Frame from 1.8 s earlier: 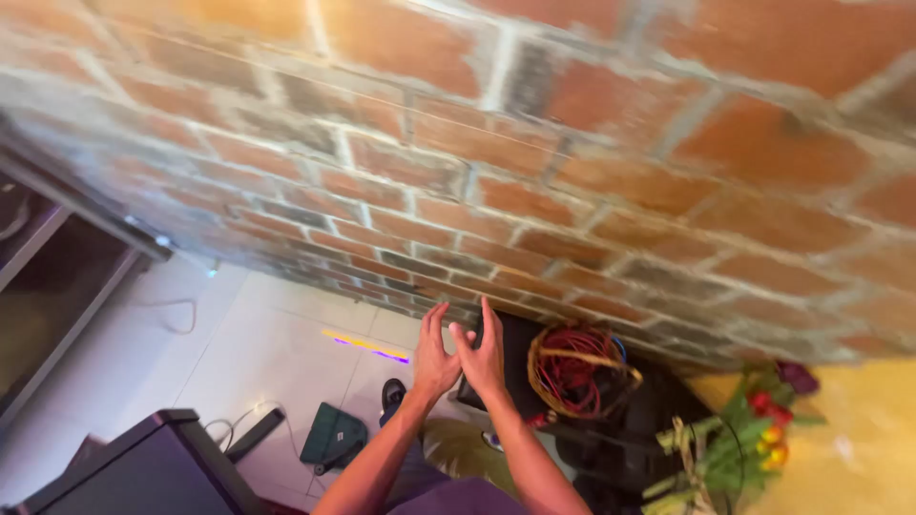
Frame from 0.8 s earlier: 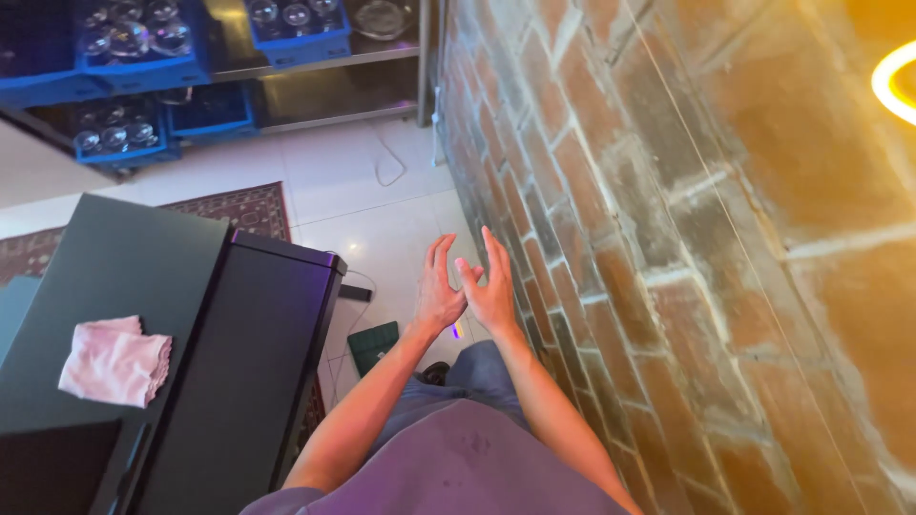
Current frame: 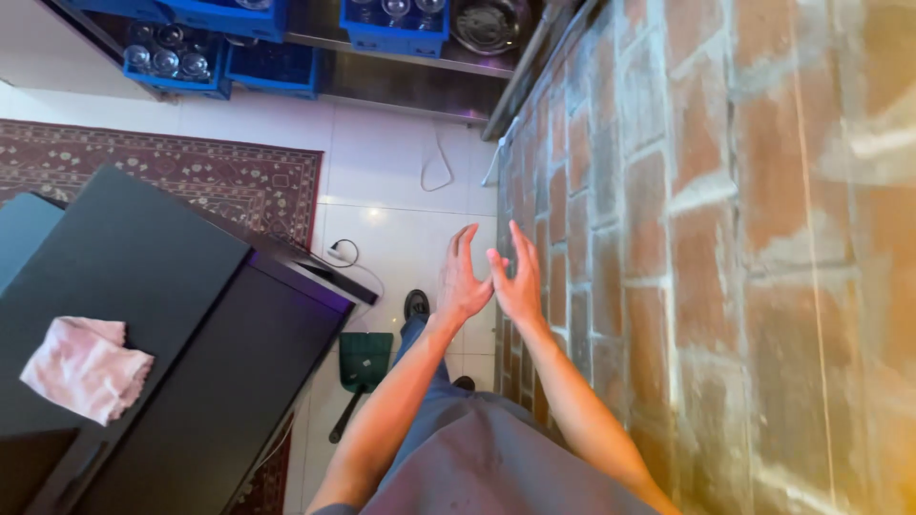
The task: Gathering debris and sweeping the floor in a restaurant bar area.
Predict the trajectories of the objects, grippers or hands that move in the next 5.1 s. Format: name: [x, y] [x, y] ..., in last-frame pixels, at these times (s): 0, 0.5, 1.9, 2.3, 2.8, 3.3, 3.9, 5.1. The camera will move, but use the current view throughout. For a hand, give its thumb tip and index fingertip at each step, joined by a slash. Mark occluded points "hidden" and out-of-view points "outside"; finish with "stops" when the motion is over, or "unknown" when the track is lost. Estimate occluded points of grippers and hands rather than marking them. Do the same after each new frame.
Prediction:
white strip cable with plug: [501, 146] [501, 146] [501, 146] [517, 122] [500, 123] [484, 106] [508, 108] [525, 71]
left hand: [505, 262]/[472, 223] [514, 132]/[487, 91] [484, 168]/[481, 148] [477, 160]/[477, 162] [436, 116]/[432, 114] [442, 84]/[438, 88] [489, 86]/[495, 88] [517, 84]/[519, 73]
right hand: [489, 252]/[514, 223] [501, 122]/[528, 94] [488, 143]/[505, 137] [490, 143]/[493, 146] [475, 125]/[473, 127] [491, 109]/[492, 110] [529, 93]/[524, 93] [520, 86]/[528, 76]

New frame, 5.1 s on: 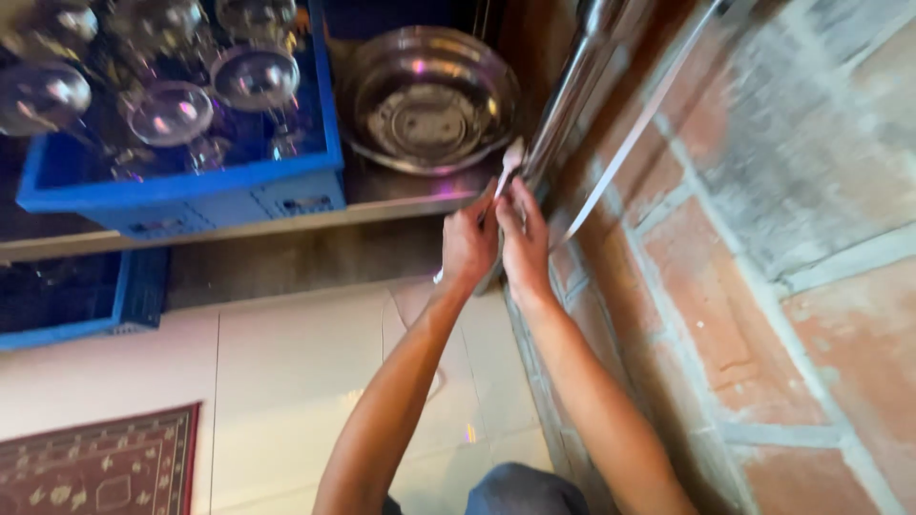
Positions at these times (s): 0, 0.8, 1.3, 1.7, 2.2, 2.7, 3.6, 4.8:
white strip cable with plug: [507, 172] [512, 178] [526, 158] [466, 218] stops
thin white wire: [396, 315] [396, 315] [396, 315] [396, 315] [396, 315] [396, 315] [377, 344] [235, 421]
left hand: [497, 202]/[495, 179] [506, 206]/[492, 169] [509, 171]/[497, 157] [503, 207]/[499, 172] [448, 265]/[443, 248] [405, 370]/[400, 363] [394, 386]/[393, 370] [296, 407]/[315, 389]
right hand: [504, 205]/[512, 180] [498, 207]/[510, 178] [523, 212]/[523, 197] [524, 220]/[519, 207] [474, 268]/[470, 256] [427, 348]/[425, 333] [422, 359]/[425, 356] [344, 348]/[342, 344]

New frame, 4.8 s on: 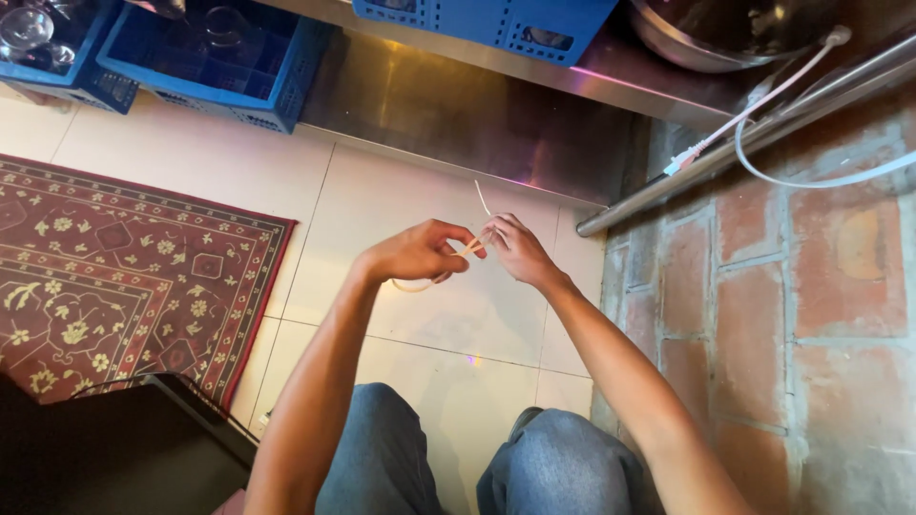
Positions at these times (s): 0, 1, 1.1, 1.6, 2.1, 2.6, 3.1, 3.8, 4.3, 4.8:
thin white wire: [467, 249] [543, 212] [543, 218] [545, 236] [568, 210] [581, 182] [540, 205] [539, 185] [539, 169] [546, 170]
left hand: [461, 266]/[479, 257] [550, 271]/[537, 220] [537, 273]/[522, 221] [526, 250]/[516, 242] [548, 228]/[543, 218] [576, 190]/[566, 179] [540, 172]/[531, 169] [530, 166]/[526, 163] [528, 163]/[525, 161] [528, 184]/[535, 171]
right hand: [489, 233]/[487, 229] [562, 209]/[551, 223] [564, 217]/[552, 230] [562, 243]/[549, 253] [588, 219]/[572, 223] [584, 209]/[574, 211] [547, 203]/[549, 201] [536, 203]/[536, 193] [533, 185]/[531, 191] [565, 175]/[565, 177]

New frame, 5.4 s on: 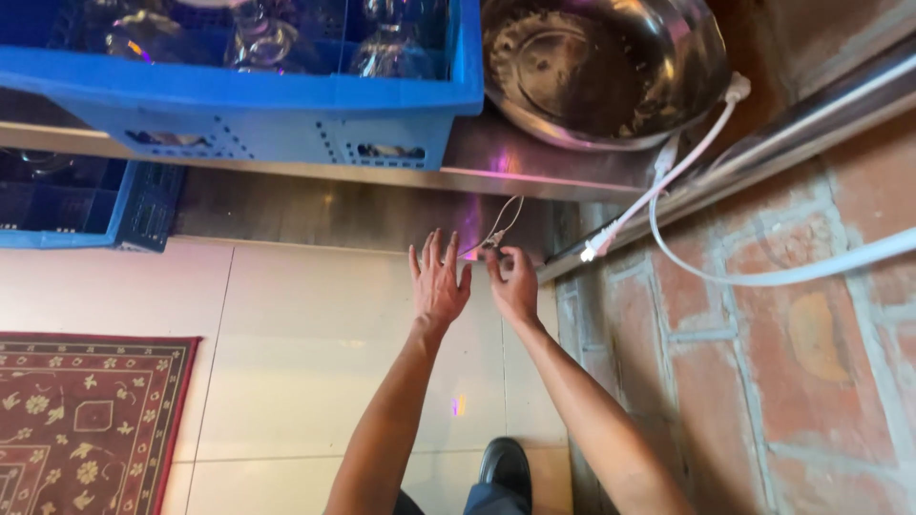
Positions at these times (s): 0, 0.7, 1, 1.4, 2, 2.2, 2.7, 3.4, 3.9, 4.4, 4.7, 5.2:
left hand: [468, 267]/[453, 232] [428, 338]/[407, 297] [373, 361]/[341, 325] [240, 434]/[175, 412] unknown
right hand: [490, 259]/[504, 254] [473, 342]/[494, 311] [420, 367]/[438, 331] [305, 406]/[313, 354] unknown

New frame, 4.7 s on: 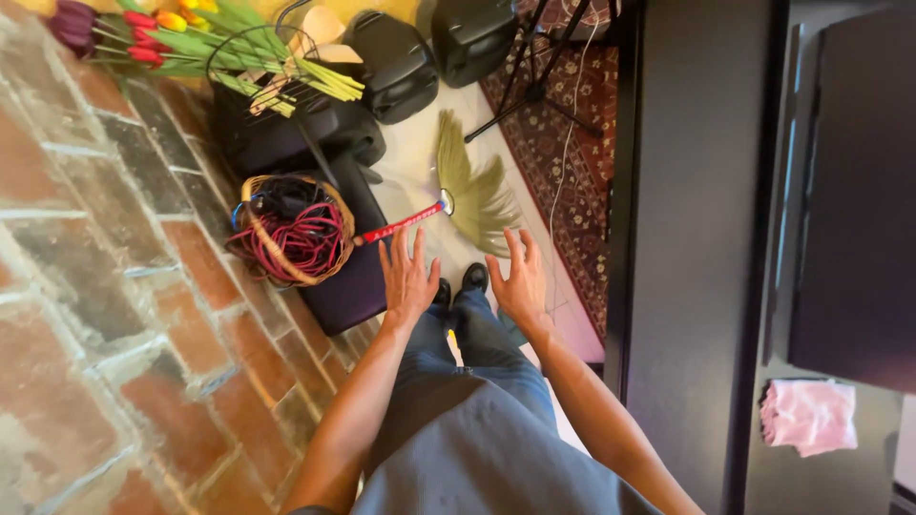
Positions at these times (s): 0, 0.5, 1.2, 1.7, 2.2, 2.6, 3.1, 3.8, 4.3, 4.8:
grass broom with red handle: [442, 205] [442, 205] [444, 204] [484, 161] [470, 102] [446, 158] [414, 175] [483, 218] [494, 158] [530, 201]
left hand: [439, 260]/[419, 228] [429, 239]/[419, 208] [402, 240]/[400, 230] [463, 243]/[456, 240] [458, 179]/[446, 172] [449, 199]/[437, 192] [459, 230]/[449, 222] [505, 263]/[498, 257] [527, 225]/[522, 217] [566, 250]/[554, 251]
right hand: [488, 258]/[508, 228] [489, 225]/[506, 200] [459, 244]/[466, 235] [458, 213]/[470, 207] [461, 163]/[476, 143] [462, 200]/[459, 203] [462, 251]/[459, 239] [502, 262]/[494, 269] [523, 224]/[514, 226] [566, 250]/[559, 253]

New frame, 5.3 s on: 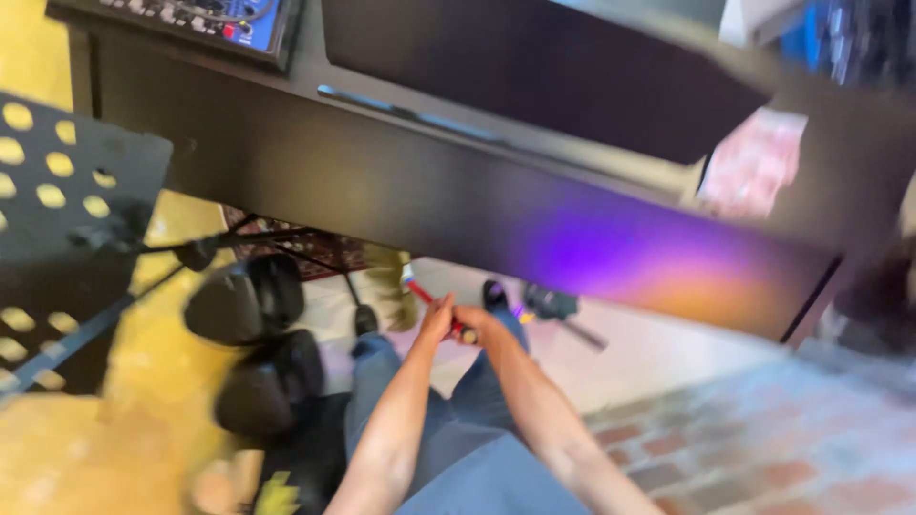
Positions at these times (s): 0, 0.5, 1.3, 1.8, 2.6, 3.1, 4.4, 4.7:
grass broom with red handle: [409, 282] [404, 272] [534, 343] [554, 338] [581, 348] [630, 380] [615, 358] [601, 356]
green long-handled dustpan: [551, 302] [551, 302] [551, 302] [551, 302] [574, 286] [571, 282] [494, 260] [507, 265]
left hand: [452, 292]/[456, 307] [426, 309]/[425, 310] [529, 373]/[518, 355] [567, 357]/[560, 326] [597, 348]/[604, 338] [590, 350]/[597, 340] [488, 314]/[483, 308] [502, 318]/[496, 311]
right hand: [445, 310]/[445, 323] [418, 323]/[414, 325] [513, 387]/[512, 386] [533, 372]/[529, 373] [557, 391]/[556, 390] [579, 422]/[580, 423] [593, 416]/[589, 413] [567, 449]/[558, 439]

